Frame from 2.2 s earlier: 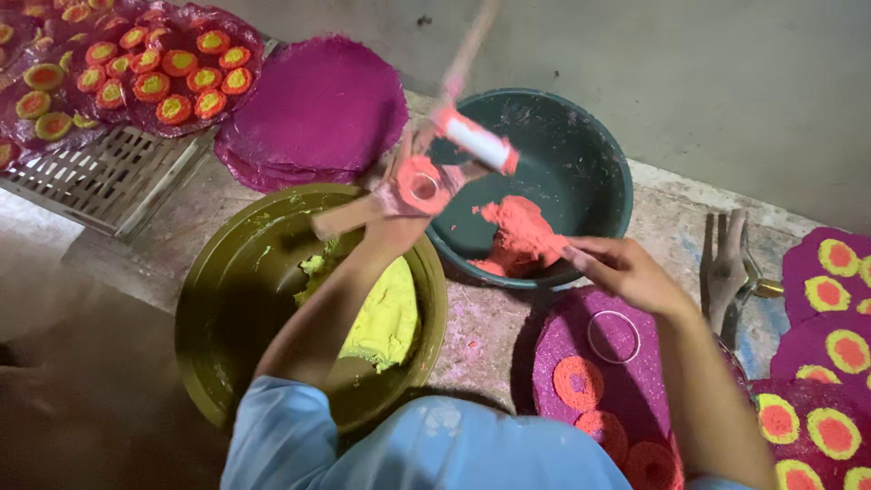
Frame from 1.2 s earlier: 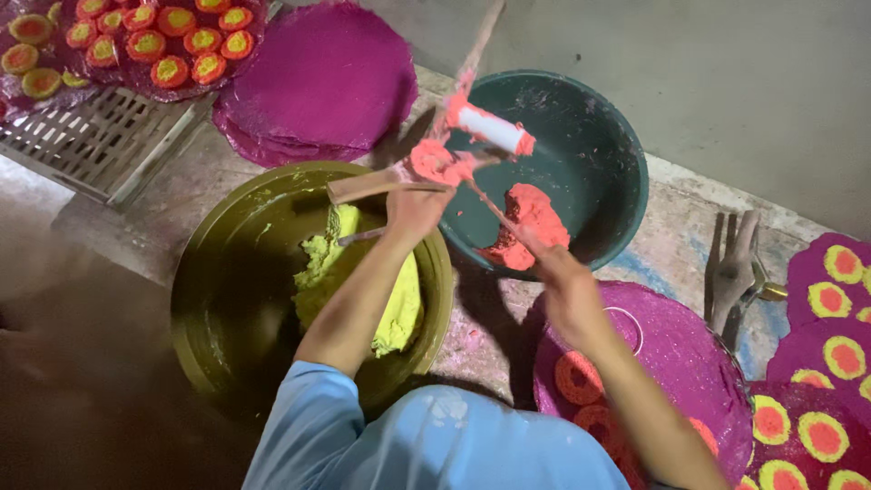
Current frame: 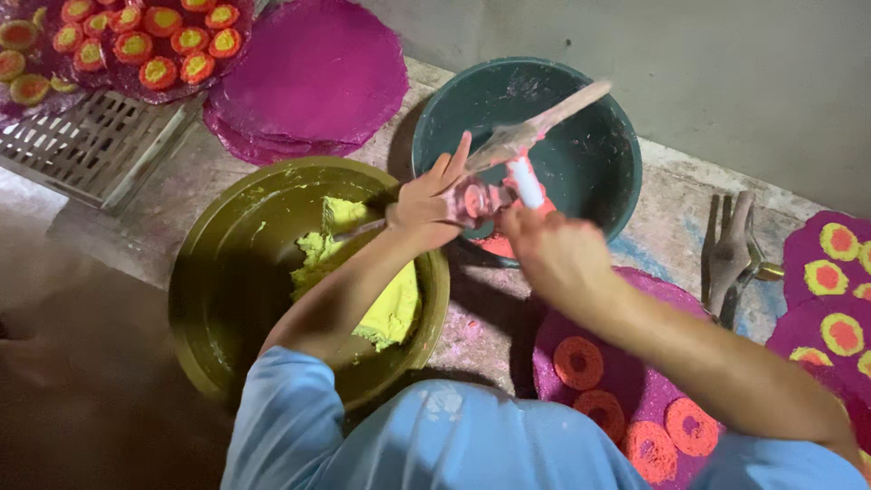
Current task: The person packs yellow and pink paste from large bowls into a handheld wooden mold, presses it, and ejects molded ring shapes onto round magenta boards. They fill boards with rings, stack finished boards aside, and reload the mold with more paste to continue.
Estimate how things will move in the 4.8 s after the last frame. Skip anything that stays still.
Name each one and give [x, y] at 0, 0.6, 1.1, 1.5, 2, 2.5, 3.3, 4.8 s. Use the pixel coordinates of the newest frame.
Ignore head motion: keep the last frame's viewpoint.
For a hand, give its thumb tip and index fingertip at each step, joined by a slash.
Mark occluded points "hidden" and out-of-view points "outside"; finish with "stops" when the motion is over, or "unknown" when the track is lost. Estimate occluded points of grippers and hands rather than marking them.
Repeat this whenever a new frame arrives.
wooden press with white plunger and pink paste: [487, 177] [463, 203] [500, 231] [486, 188] [454, 153] [431, 135] [531, 424] [778, 480]
flat wooden spatula with pink paste: [495, 208] [582, 186] [545, 171] [514, 212] [508, 188] [543, 214] [490, 253] [490, 253]
thin white guide ring: [614, 323] [614, 323] [614, 323] [614, 323] [614, 323] [614, 323] [614, 323] [581, 393]
left hand: [475, 208]/[484, 157] [443, 241]/[457, 196] [488, 257]/[518, 216] [484, 220]/[489, 180] [469, 184]/[443, 124] [438, 176]/[442, 171] [529, 429]/[544, 405] [548, 422]/[560, 395]
right hand: [531, 242]/[520, 222] [647, 212]/[626, 182] [619, 176]/[603, 160] [560, 242]/[537, 211] [538, 238]/[535, 205] [570, 218]/[562, 197] [569, 471]/[586, 467] outside/[715, 486]

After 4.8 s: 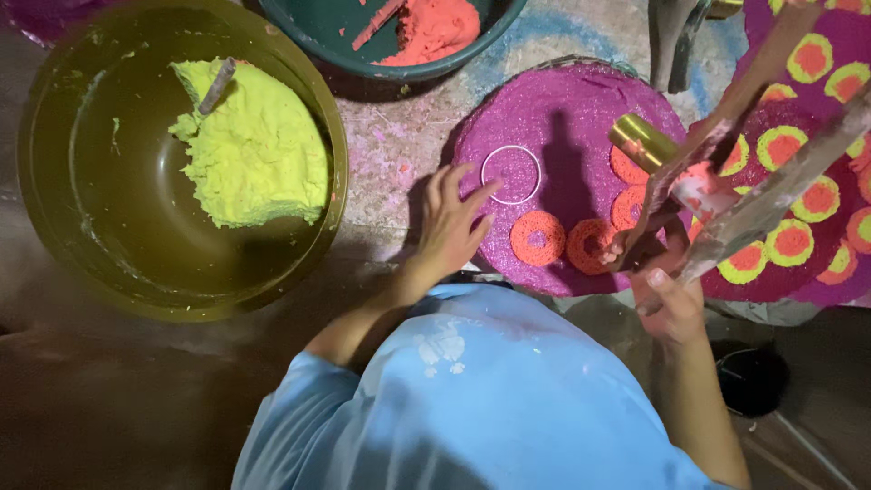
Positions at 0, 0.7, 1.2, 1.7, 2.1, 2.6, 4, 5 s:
wooden press with white plunger and pink paste: [708, 184] [549, 219] [532, 158] [547, 147] [528, 165] [722, 133] [604, 174] [620, 182]
thin white guide ring: [510, 174] [498, 187] [498, 187] [498, 187] [498, 187] [506, 189] [574, 201] [574, 201]
left hand: [489, 219]/[494, 187] [425, 119]/[513, 77] [407, 81]/[428, 83] [437, 68]/[456, 72] [411, 88]/[438, 94] [506, 222]/[521, 141] [493, 72]/[526, 101] [531, 95]/[552, 117]
right hand: [655, 276]/[651, 217] [616, 247]/[564, 273] [579, 180]/[582, 228] [585, 177]/[588, 201] [568, 189]/[577, 231] [770, 185]/[700, 169] [650, 196]/[652, 251] [664, 206]/[660, 223]

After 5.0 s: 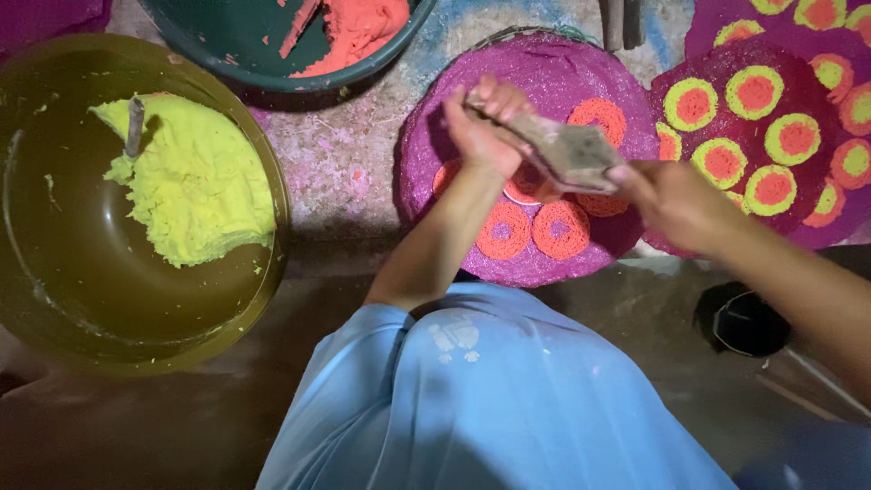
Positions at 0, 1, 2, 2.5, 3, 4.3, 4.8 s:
wooden press with white plunger and pink paste: [569, 152] [718, 132] [728, 136] [473, 258] [337, 318] outside outside
flat wooden spatula with pink paste: [301, 24] [301, 24] [301, 24] [301, 24] [301, 24] outside outside
thin white guide ring: [531, 182] [531, 182] [527, 158] [470, 65] stops
left hand: [461, 74]/[486, 94] [496, 191]/[507, 147] [519, 198]/[519, 112] [474, 274]/[491, 260] [294, 308]/[290, 290] outside outside
right hand: [617, 171]/[620, 187] [750, 207]/[683, 205] [744, 217]/[680, 204] [525, 305]/[555, 235] [387, 303]/[416, 272] outside outside

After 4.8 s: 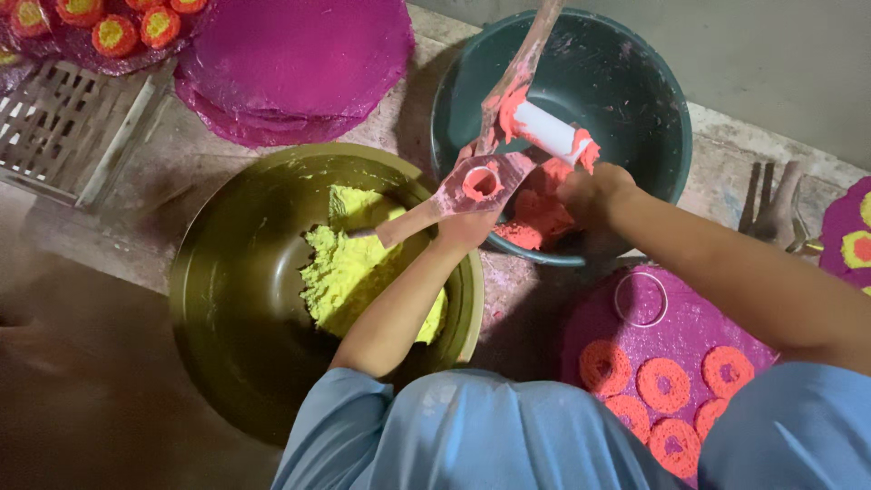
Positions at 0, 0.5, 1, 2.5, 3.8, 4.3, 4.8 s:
wooden press with white plunger and pink paste: [490, 152] [482, 129] [539, 181] [509, 179] [485, 139] [491, 126] [524, 165]
flat wooden spatula with pink paste: [564, 206] [542, 222] [607, 206] [581, 241] [513, 155] [516, 161] [572, 223]
left hand: [514, 178]/[504, 158] [500, 163]/[495, 148] [527, 223]/[533, 177] [498, 197]/[505, 163] [491, 172]/[475, 120] [499, 158]/[451, 71] [506, 226]/[521, 216]
right hand: [576, 210]/[577, 201] [570, 237]/[551, 214] [649, 212]/[637, 200] [660, 264]/[641, 245] [566, 224]/[555, 181] [550, 215]/[547, 188] [612, 221]/[621, 152]

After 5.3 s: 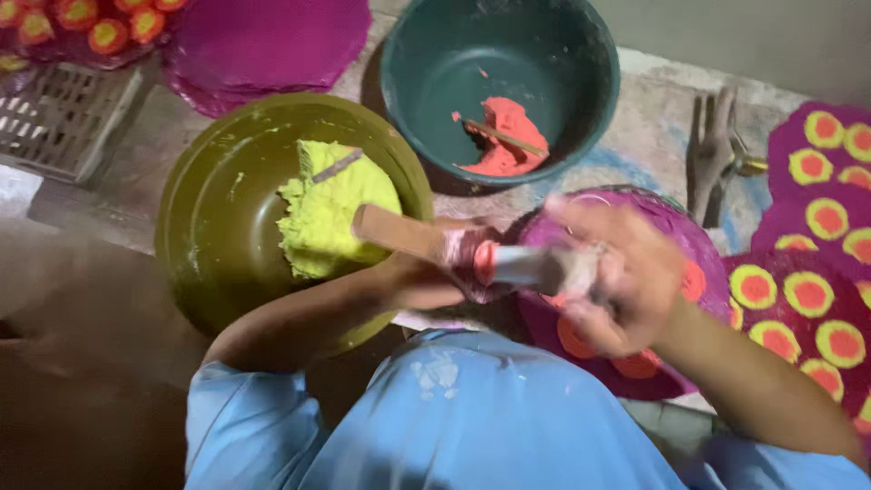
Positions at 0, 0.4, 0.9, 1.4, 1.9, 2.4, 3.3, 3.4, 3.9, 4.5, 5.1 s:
wooden press with white plunger and pink paste: [510, 265] [578, 304] [785, 337] [761, 317] [746, 331] [629, 339] [607, 273] [597, 274] [610, 268] [654, 283] [803, 307]
thin white guide ring: [592, 217] [592, 217] [592, 217] [592, 217] [560, 293] [563, 300] [563, 300] [563, 300] [563, 300] [563, 300] [572, 293]
left hand: [491, 289]/[506, 274] [558, 301]/[579, 305] [571, 224]/[558, 207] [545, 315]/[513, 268] [555, 321]/[556, 316] [539, 236]/[594, 226] [502, 202]/[526, 194] [499, 200]/[520, 194] [531, 183]/[544, 187] [550, 200]/[588, 195] [563, 321]/[583, 244]
right hand: [572, 289]/[588, 263] [598, 366]/[659, 270] [745, 430]/[711, 346] [738, 406]/[704, 332] [725, 425]/[686, 347] [694, 394]/[615, 375] [658, 308]/[636, 321] [646, 308]/[626, 338] [643, 302]/[644, 332] [696, 320]/[695, 349] [864, 385]/[785, 373]

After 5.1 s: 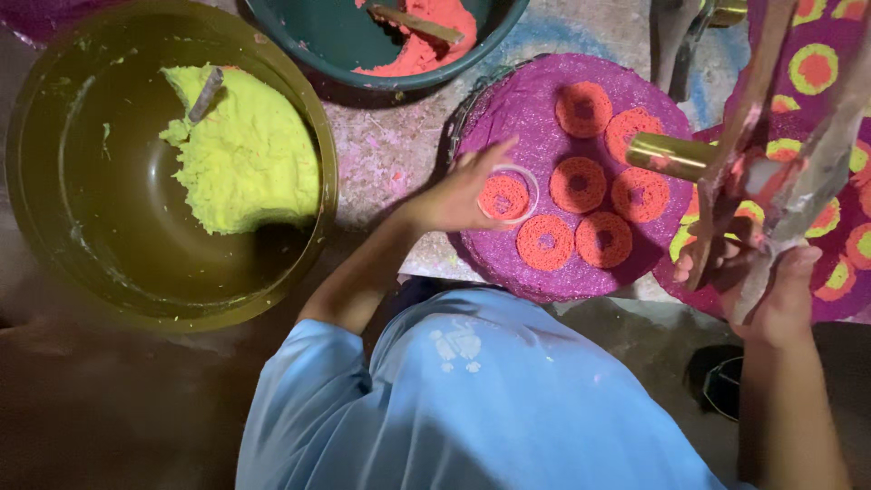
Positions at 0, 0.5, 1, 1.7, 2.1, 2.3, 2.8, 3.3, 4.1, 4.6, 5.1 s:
wooden press with white plunger and pink paste: [762, 170] [778, 180] [618, 163] [553, 159] [575, 144] [552, 145] [582, 136] [728, 80] outside stops
wooden press with brass barrel for yellow paste: [680, 30] [680, 30] [680, 30] [680, 30] [680, 30] [680, 30] [680, 30] [680, 30] [680, 30] outside [598, 149]
thin white guide ring: [508, 195] [535, 188] [535, 188] [535, 188] [535, 188] [535, 188] [535, 188] [541, 183] [403, 216] stops
round magenta board with pink rings: [574, 177] [576, 179] [586, 186] stops
left hand: [504, 227]/[515, 133] [501, 115]/[503, 54] [476, 158]/[460, 104] [432, 76]/[464, 93] [464, 53]/[490, 71] [439, 48]/[466, 72] [466, 48]/[506, 56] [533, 219]/[538, 136] [418, 244]/[383, 183] [482, 166]/[459, 107] [508, 44]/[524, 74]
right hand: [819, 252]/[737, 249] [808, 265]/[727, 233] [683, 212]/[620, 234] [598, 183]/[614, 235] [610, 168]/[623, 184] [588, 171]/[595, 190] [621, 160]/[636, 181] [736, 142]/[675, 164] outside outside/[740, 13] [641, 168]/[635, 218]

